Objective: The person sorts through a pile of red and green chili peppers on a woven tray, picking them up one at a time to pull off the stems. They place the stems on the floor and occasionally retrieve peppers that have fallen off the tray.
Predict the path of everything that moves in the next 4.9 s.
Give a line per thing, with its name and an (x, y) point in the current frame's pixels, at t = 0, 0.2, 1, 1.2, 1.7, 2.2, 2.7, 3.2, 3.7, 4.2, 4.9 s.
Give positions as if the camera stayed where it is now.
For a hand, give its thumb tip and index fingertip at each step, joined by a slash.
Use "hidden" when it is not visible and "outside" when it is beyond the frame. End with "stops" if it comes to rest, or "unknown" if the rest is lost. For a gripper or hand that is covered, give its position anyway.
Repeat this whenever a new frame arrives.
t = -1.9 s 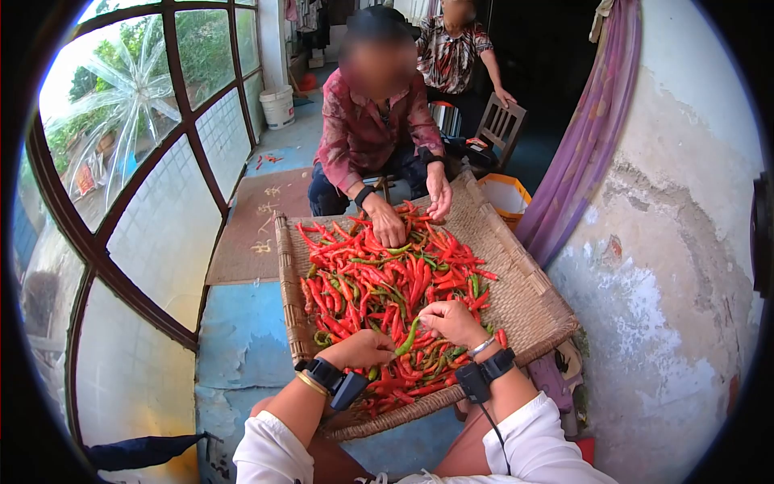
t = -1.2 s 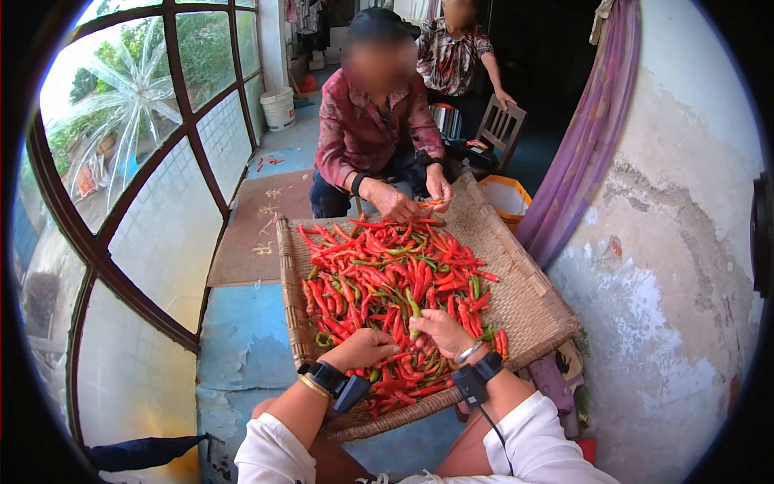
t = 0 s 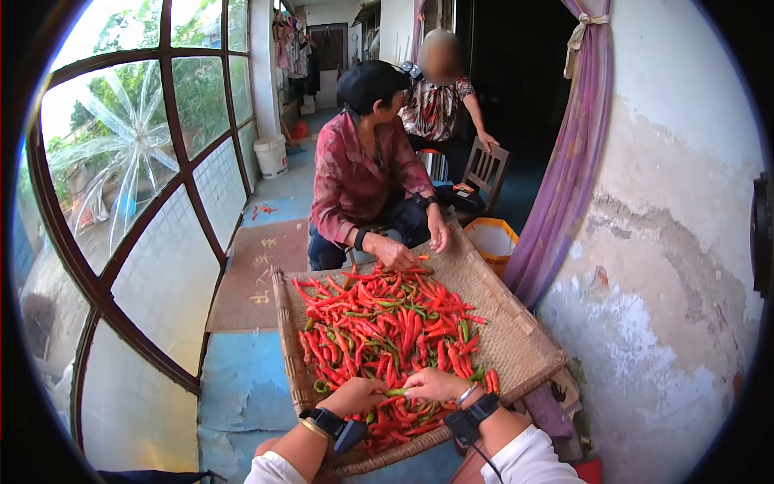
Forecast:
orange chili pepper: hidden hidden hidden hidden (377, 372) (390, 380) hidden hidden hidden hidden hidden
red chili pepper: hidden hidden hidden hidden hidden hidden hidden hidden (389, 389) (389, 381) (363, 312)
left hand: (384, 401)/(385, 395) (380, 395)/(381, 390) (376, 372)/(382, 372) (365, 363)/(372, 365) (355, 355)/(362, 356) (381, 380)/(384, 374) (334, 332)/(329, 323) (368, 398)/(372, 387) (387, 394)/(389, 387) (393, 389)/(392, 370) (353, 343)/(355, 337)
right hand: (406, 393)/(405, 395) (423, 377)/(424, 382) (383, 389)/(376, 375) (381, 395)/(378, 387) (390, 387)/(387, 391) (399, 382)/(402, 392) (412, 363)/(409, 366) (402, 383)/(402, 380) (396, 389)/(396, 379) (394, 377)/(395, 379) (410, 363)/(406, 363)

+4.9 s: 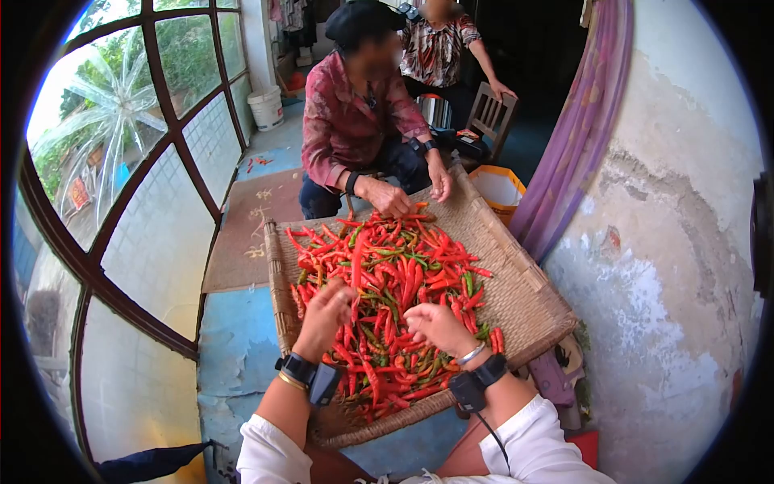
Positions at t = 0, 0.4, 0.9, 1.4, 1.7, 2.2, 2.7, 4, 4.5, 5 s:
red chili pepper: hidden hidden hidden hidden (389, 344) (395, 334) (392, 323) hidden hidden hidden
red chili pepper: hidden hidden hidden hidden hidden hidden hidden hidden (395, 359) (389, 339)
left hand: (346, 297)/(349, 291) (379, 374)/(386, 358) (381, 388)/(385, 380) (387, 354)/(388, 347) (383, 351)/(382, 343) (387, 354)/(385, 341) (383, 333)/(384, 323) (377, 375)/(384, 355) (383, 366)/(387, 361) (386, 350)/(387, 347)
right hand: (409, 321)/(405, 320) (404, 379)/(395, 366) (407, 386)/(400, 379) (390, 347)/(387, 343) (397, 335)/(394, 336) (409, 320)/(402, 322) (415, 315)/(407, 315) (394, 344)/(394, 342) (392, 353)/(391, 348) (397, 333)/(393, 334)

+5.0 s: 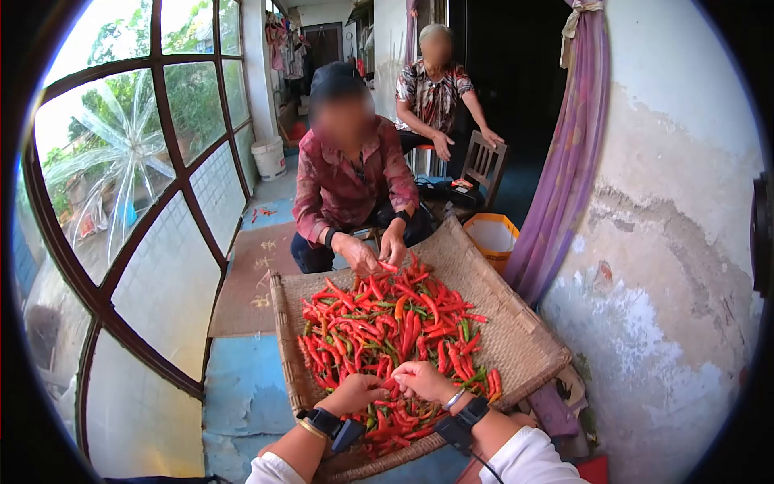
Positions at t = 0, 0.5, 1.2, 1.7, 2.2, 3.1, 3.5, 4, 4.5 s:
red chili pepper: (389, 384) (405, 366) hidden hidden hidden hidden hidden hidden hidden
left hand: (387, 394)/(388, 390) (380, 403)/(379, 394) (368, 421)/(377, 409) (362, 428)/(370, 422) (361, 421)/(361, 417) (394, 398)/(396, 388) (391, 390)/(393, 390) (389, 385)/(393, 387) (382, 388)/(385, 387)
right hand: (396, 378)/(393, 379) (418, 362)/(411, 360) (382, 396)/(378, 388) (404, 416)/(399, 409) (408, 420)/(401, 417) (389, 377)/(386, 375) (395, 367)/(391, 364) (381, 381)/(374, 375) (396, 370)/(394, 373)

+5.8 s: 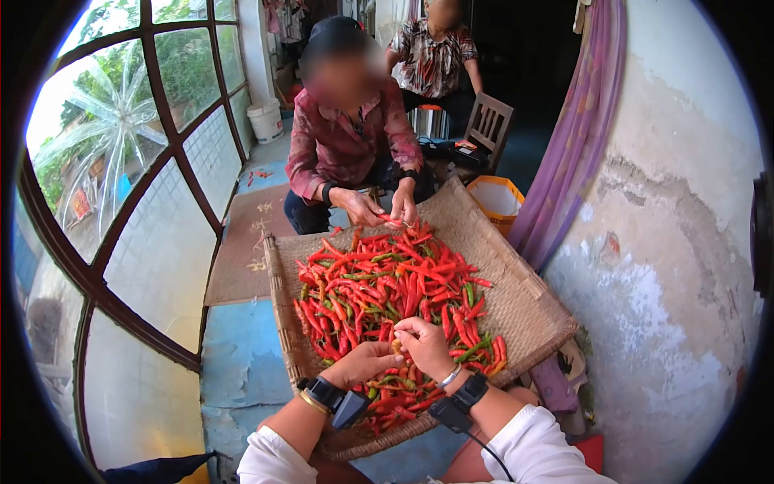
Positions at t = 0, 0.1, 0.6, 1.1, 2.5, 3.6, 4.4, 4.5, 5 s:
small green chili pepper: hidden hidden hidden (388, 355) (353, 293) hidden hidden hidden hidden
left hand: (401, 358)/(404, 358) (401, 356)/(404, 359) (390, 349)/(391, 357) (376, 365)/(376, 352) (347, 305)/(359, 311) (385, 400)/(388, 390) (382, 340)/(383, 338) (381, 340)/(384, 336) (392, 351)/(393, 342)
right hand: (399, 332)/(396, 329) (397, 333)/(396, 327) (401, 331)/(397, 329) (400, 369)/(400, 361) (411, 328)/(410, 331) (413, 389)/(403, 379) (396, 352)/(397, 348) (400, 349)/(402, 345) (402, 349)/(405, 345)

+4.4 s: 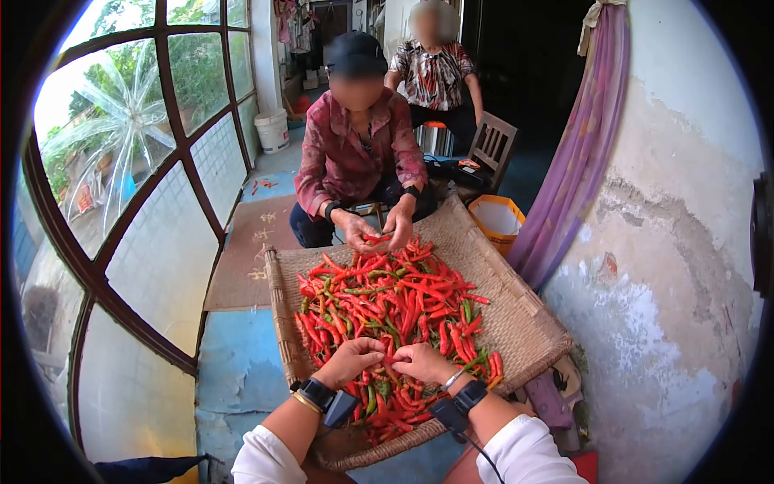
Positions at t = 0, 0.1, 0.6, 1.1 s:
left hand: (382, 353)/(383, 351) (381, 353)/(384, 349) (392, 364)/(392, 355) (336, 307)/(347, 312)

